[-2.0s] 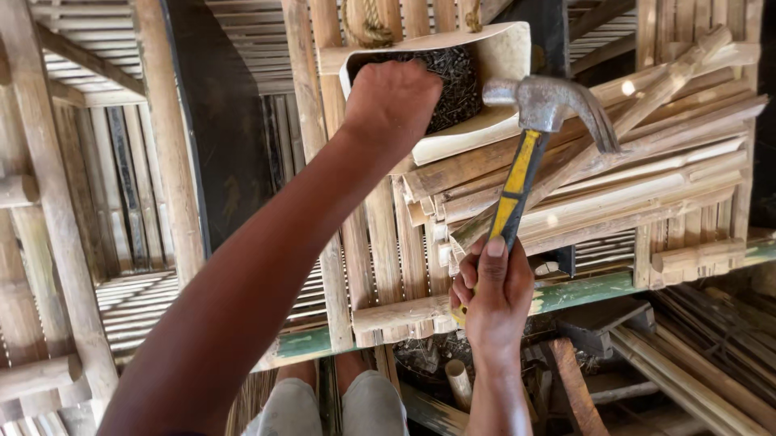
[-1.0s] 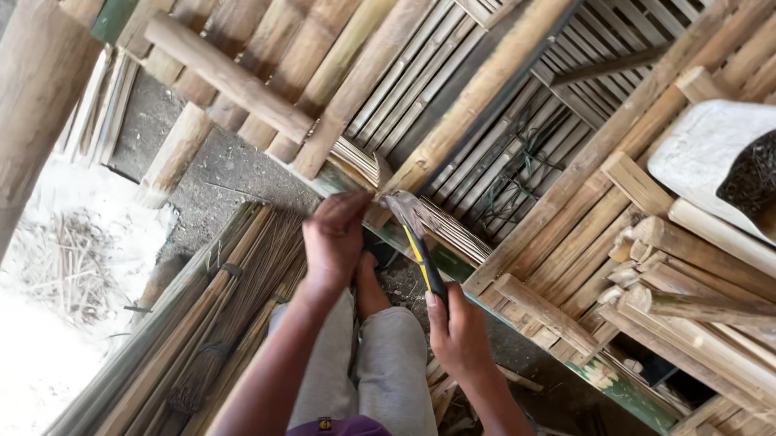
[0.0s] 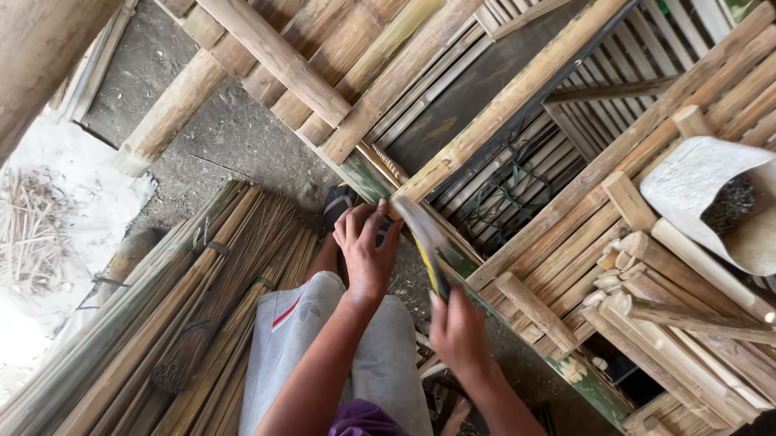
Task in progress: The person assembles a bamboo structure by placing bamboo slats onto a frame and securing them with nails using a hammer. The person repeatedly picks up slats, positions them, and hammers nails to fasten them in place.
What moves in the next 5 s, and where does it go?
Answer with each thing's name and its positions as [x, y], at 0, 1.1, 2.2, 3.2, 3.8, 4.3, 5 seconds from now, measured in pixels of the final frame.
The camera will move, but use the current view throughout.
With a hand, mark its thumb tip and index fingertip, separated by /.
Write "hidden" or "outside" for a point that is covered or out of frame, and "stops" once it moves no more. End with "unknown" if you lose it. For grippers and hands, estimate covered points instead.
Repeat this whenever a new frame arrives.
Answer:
claw hammer with yellow and black handle: [426, 252] [562, 349] [605, 394] [617, 434] [540, 161] [540, 158] [527, 179]
brownish bamboo slat: hidden hidden [663, 377] [669, 391] [555, 19] [508, 43] [488, 44]
left hand: [398, 223]/[384, 198] [609, 270]/[634, 275] [634, 321]/[670, 304] [589, 339]/[625, 329] [462, 128]/[460, 79] [450, 117]/[451, 71] [442, 115]/[427, 80]
right hand: [440, 303]/[441, 301] [524, 337]/[512, 344] [583, 376]/[567, 375] [591, 400]/[572, 399] [482, 171]/[483, 167] [477, 165]/[478, 165] [468, 186]/[470, 185]

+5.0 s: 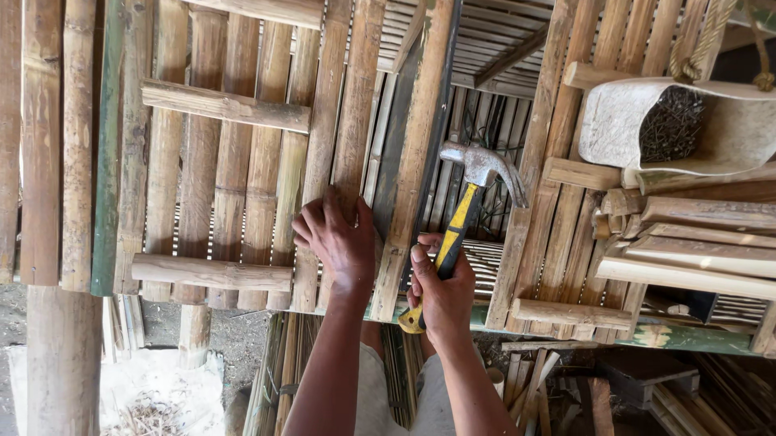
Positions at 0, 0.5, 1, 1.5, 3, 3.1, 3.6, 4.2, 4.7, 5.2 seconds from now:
claw hammer with yellow and black handle: [464, 208] [512, 249] [650, 356] [669, 342] [499, 192] [530, 191] [763, 181] [762, 113] outside outside
brownish bamboo slat: [354, 127] [356, 100] stops
golden tan bamboo slat: hidden hidden [721, 263] [735, 274] [383, 115] [381, 117] [387, 106] stops
pale cream bamboo slat: [694, 279] [694, 279] [739, 295] [720, 303] stops
left hand: [362, 197]/[330, 181] [388, 210]/[375, 190] [587, 284]/[610, 263] [620, 265]/[614, 252] [381, 246]/[358, 219] [410, 235]/[399, 212] [610, 144]/[608, 144] [649, 153]/[650, 144] outside outside
right hand: [416, 251]/[421, 243] [464, 279]/[464, 279] [599, 344]/[587, 352] [635, 334]/[616, 339] [451, 236]/[451, 221] [481, 233]/[484, 213] [727, 233]/[710, 216] [722, 197]/[710, 156] [457, 16]/outside outside/[429, 9]

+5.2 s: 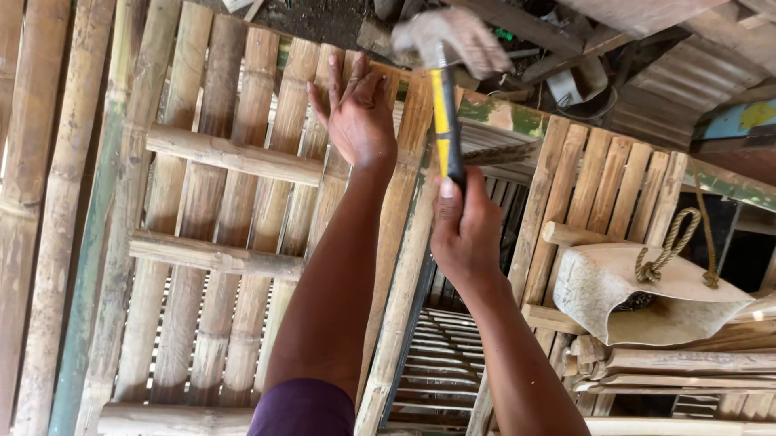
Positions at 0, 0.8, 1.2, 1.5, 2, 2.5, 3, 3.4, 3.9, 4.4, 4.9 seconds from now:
claw hammer with yellow and black handle: [445, 111] [436, 128] [416, 110] [451, 116] [435, 86] [470, 134] [755, 394] [696, 371] [522, 220] [478, 114] [472, 145]
left hand: [384, 55]/[387, 58] [394, 134]/[376, 94] [392, 132]/[377, 92] [392, 129]/[377, 88] [391, 125]/[377, 84] [391, 132]/[381, 94] [586, 288]/[585, 286] [595, 298]/[588, 291] [423, 129]/[425, 127] [426, 57]/[427, 58] [431, 113]/[410, 85]
right hand: [440, 171]/[435, 172] [432, 171]/[430, 185] [430, 159]/[426, 166] [437, 163]/[434, 157] [437, 142]/[432, 146] [467, 200]/[460, 210] [688, 432]/[647, 410] [667, 424]/[627, 406] [523, 282]/[504, 293] [479, 178]/[469, 190] [470, 192]/[462, 206]

